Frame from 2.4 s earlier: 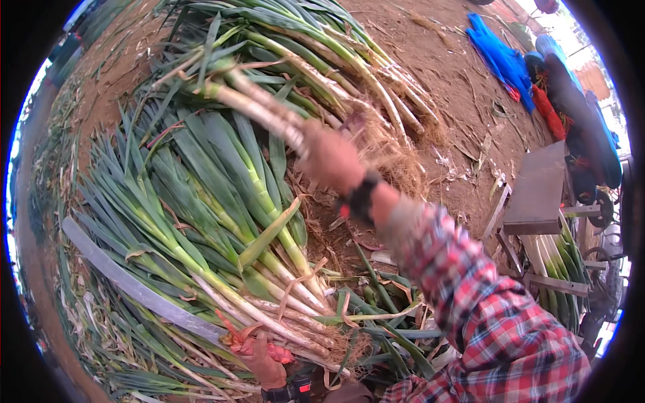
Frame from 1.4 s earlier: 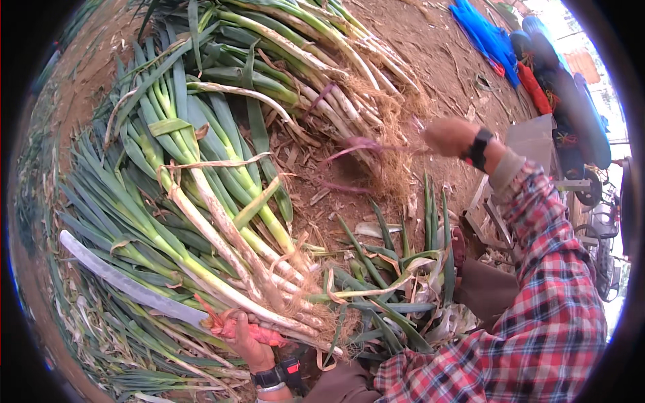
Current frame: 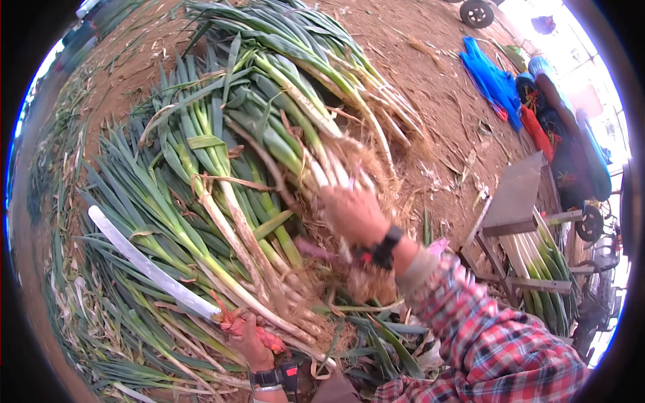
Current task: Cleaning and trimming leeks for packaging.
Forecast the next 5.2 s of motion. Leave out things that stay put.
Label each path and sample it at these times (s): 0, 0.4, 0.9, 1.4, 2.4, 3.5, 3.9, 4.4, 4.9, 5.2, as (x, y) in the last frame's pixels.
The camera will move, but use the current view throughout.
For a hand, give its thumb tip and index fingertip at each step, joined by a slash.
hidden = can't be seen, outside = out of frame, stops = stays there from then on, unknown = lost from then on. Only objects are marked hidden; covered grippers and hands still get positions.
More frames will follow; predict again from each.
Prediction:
long machete with orange-wrapped handle: (176, 289) (186, 293) (316, 218) (517, 228) (422, 170) (410, 185) (382, 241) (378, 251) (405, 192) (425, 194)
large bundle of leeks: (297, 136) (332, 189) (338, 189) stops
pink plastic string: hidden (345, 235) (337, 219) (337, 219) (316, 240) (344, 229) (341, 236) (341, 240) (352, 276) (344, 227)
left hand: (251, 316)/(235, 308) (274, 331)/(248, 314) (361, 306)/(353, 286) (363, 239)/(360, 223) (383, 226)/(372, 232) (353, 243)/(350, 230) (364, 248)/(367, 250) (368, 249)/(369, 252) (394, 282)/(399, 277) (384, 258)/(388, 251)
right hand: (335, 210)/(328, 199) (370, 260)/(366, 250) (366, 353)/(351, 329) (455, 253)/(456, 231) (432, 268)/(434, 270) (424, 283)/(426, 284) (412, 305)/(407, 307) (405, 309)/(409, 312) (411, 268)/(405, 268) (427, 272)/(421, 276)

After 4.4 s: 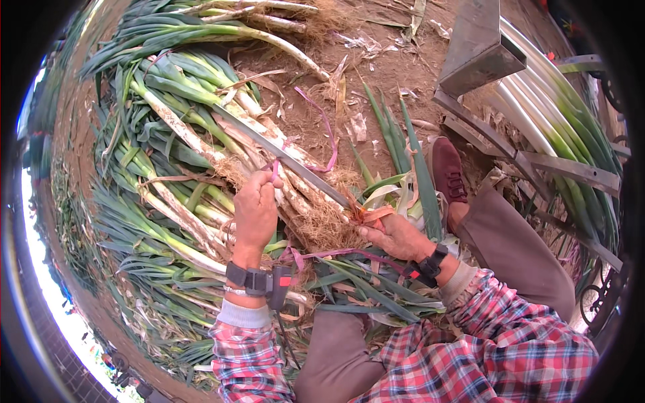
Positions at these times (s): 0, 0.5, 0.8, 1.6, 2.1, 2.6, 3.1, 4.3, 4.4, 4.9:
long machete with orange-wrapped handle: (302, 171) (274, 100) (316, 82) (298, 147) (350, 180) (407, 215) (350, 210) (336, 192) (327, 193) (353, 173)
pink plastic string: (279, 168) (285, 209) (284, 152) (221, 202) (378, 225) (191, 175) (204, 160) (202, 175) (209, 182) (107, 285)
left hand: (265, 183)/(276, 182) (273, 223)/(283, 212) (312, 176)/(315, 166) (254, 205)/(265, 220) (359, 264)/(351, 263) (170, 197)/(189, 202) (191, 186)/(214, 195) (189, 201)/(209, 212) (193, 211)/(216, 224) outside
right hand: (361, 231)/(375, 231) (325, 186)/(327, 185) (362, 181)/(366, 184) (359, 224)/(371, 227) (378, 232)/(372, 219) (438, 292)/(441, 283) (410, 260)/(412, 251) (395, 241)/(393, 234) (379, 235)/(378, 228) (389, 234)/(388, 227)

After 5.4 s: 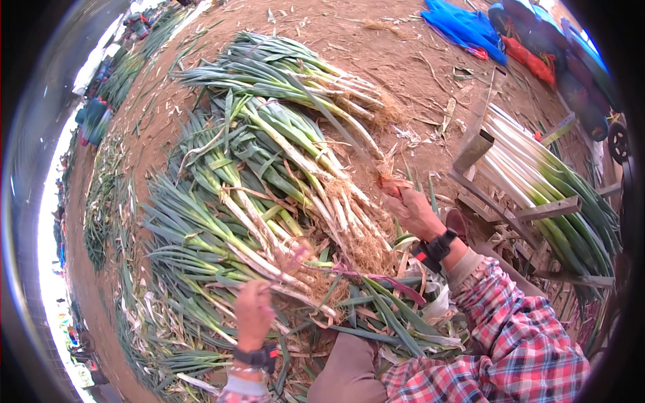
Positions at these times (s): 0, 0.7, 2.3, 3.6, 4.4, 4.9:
long machete with orange-wrapped handle: (348, 138) (313, 123) hidden hidden hidden hidden
pink plastic string: (287, 267) (280, 276) outside hidden hidden hidden
left hand: (266, 293)/(263, 287) (306, 275)/(305, 267) outside unknown
right hand: (386, 199)/(392, 197) (342, 148)/(351, 159) outside outside (572, 317)/(571, 311) (560, 304)/(557, 295)

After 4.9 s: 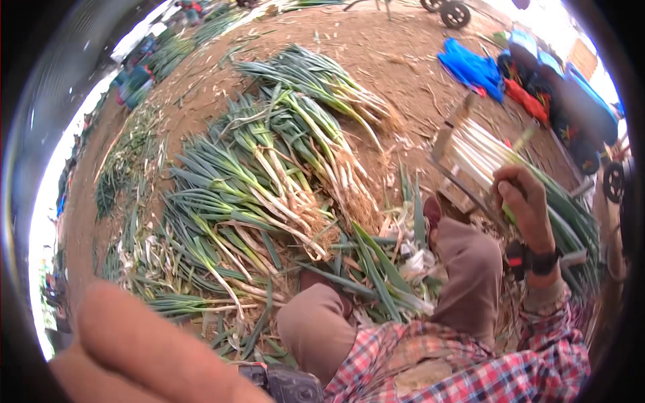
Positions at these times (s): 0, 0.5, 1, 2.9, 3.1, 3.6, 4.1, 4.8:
large bundle of leeks: (322, 146) (322, 146) (322, 146) (322, 146) (322, 146) (322, 146) (339, 141) (331, 143)
slender leek: hidden hidden (317, 123) (299, 211) (302, 219) (223, 257) (264, 213) (264, 213)
left hand: (191, 244)/(175, 163) (351, 233)/(345, 214) (353, 239)/(349, 217) (300, 222)/(298, 209) (313, 250)/(310, 228) (179, 226)/(187, 207) (186, 238)/(192, 236) (349, 206)/(347, 193)
right hand: (501, 178)/(495, 173) (355, 161)/(360, 157) (336, 162)/(349, 150) (344, 258)/(336, 227) (342, 268)/(333, 232) (332, 309)/(323, 299) (336, 195)/(349, 175) (381, 164)/(385, 162)

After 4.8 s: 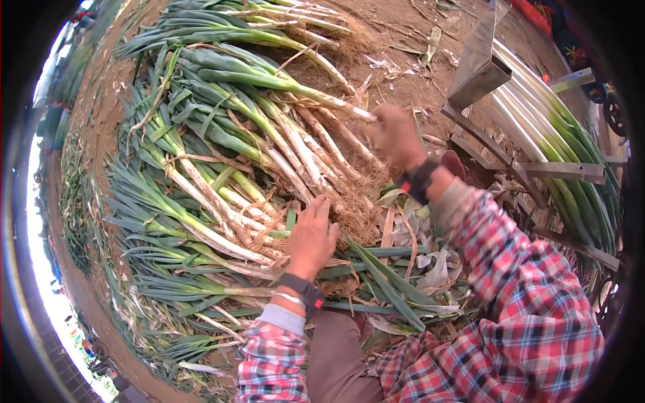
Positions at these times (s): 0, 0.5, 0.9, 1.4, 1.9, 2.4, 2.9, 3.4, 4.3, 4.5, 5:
large bundle of leeks: (272, 126) (277, 131) (277, 133) (264, 153) stops
handful of leeks: (302, 93) (306, 91) (305, 102) (297, 89) (326, 83) (307, 90) (312, 98) (320, 83) stops
pair of white-stemmed leeks: hidden (268, 123) (248, 146) (253, 142) (246, 143) (237, 150) (230, 152) (268, 119) (269, 135) (264, 145) (264, 145)
thick broad-leaved leek: hidden hidden hidden hidden hidden hidden hidden (278, 132) (248, 181) (221, 195) (239, 353)
left hand: (331, 223)/(323, 201) (332, 217)/(337, 193) (296, 231)/(291, 225) (328, 212)/(315, 187) (303, 221)/(297, 209) (280, 231)/(268, 209) (263, 240)/(246, 213) (332, 209)/(321, 183) (274, 203)/(282, 202) (246, 232)/(261, 229) outside
right hand: (364, 136)/(368, 128) (374, 128)/(376, 122) (331, 178)/(326, 151) (379, 120)/(370, 102) (388, 91)/(396, 94) (351, 130)/(359, 126) (355, 134)/(358, 128) (296, 168)/(296, 164) (301, 165)/(301, 165) (376, 124)/(373, 123) (233, 349)/(231, 341)

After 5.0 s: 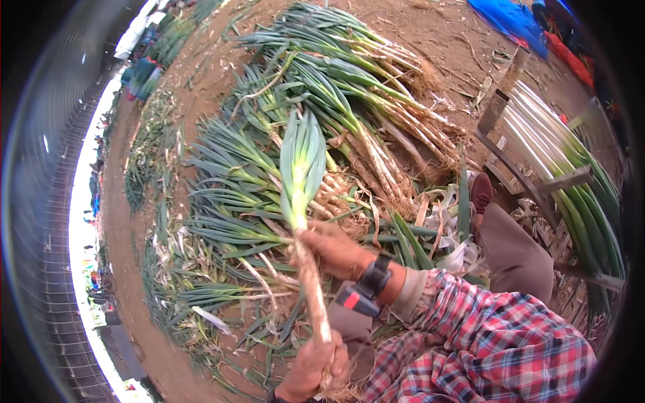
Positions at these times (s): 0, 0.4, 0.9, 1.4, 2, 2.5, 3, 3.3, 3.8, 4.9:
thick broad-leaved leek: (300, 232) (223, 291) (241, 351) (268, 329) (214, 323) (284, 338) (253, 325) (207, 335) (156, 351) (194, 400)
outer leek leaf with white sheath: hidden hidden hidden hidden hidden outside outside (446, 305) (408, 343) hidden
left hand: (327, 345)/(343, 334) (254, 392)/(250, 359) outside/(183, 389) outside/(234, 373) (163, 381)/(162, 343) outside/(219, 384) (210, 394)/(211, 365) (150, 379)/(149, 354) (100, 377)/(99, 361) outside
right hand: (297, 229)/(292, 235) (256, 373)/(248, 342) (339, 357)/(356, 346) outside/(271, 395) (389, 356)/(386, 332) (327, 402)/(328, 386) (365, 402)/(354, 394) (454, 316)/(448, 302) (374, 383)/(356, 355) outside/(344, 401)

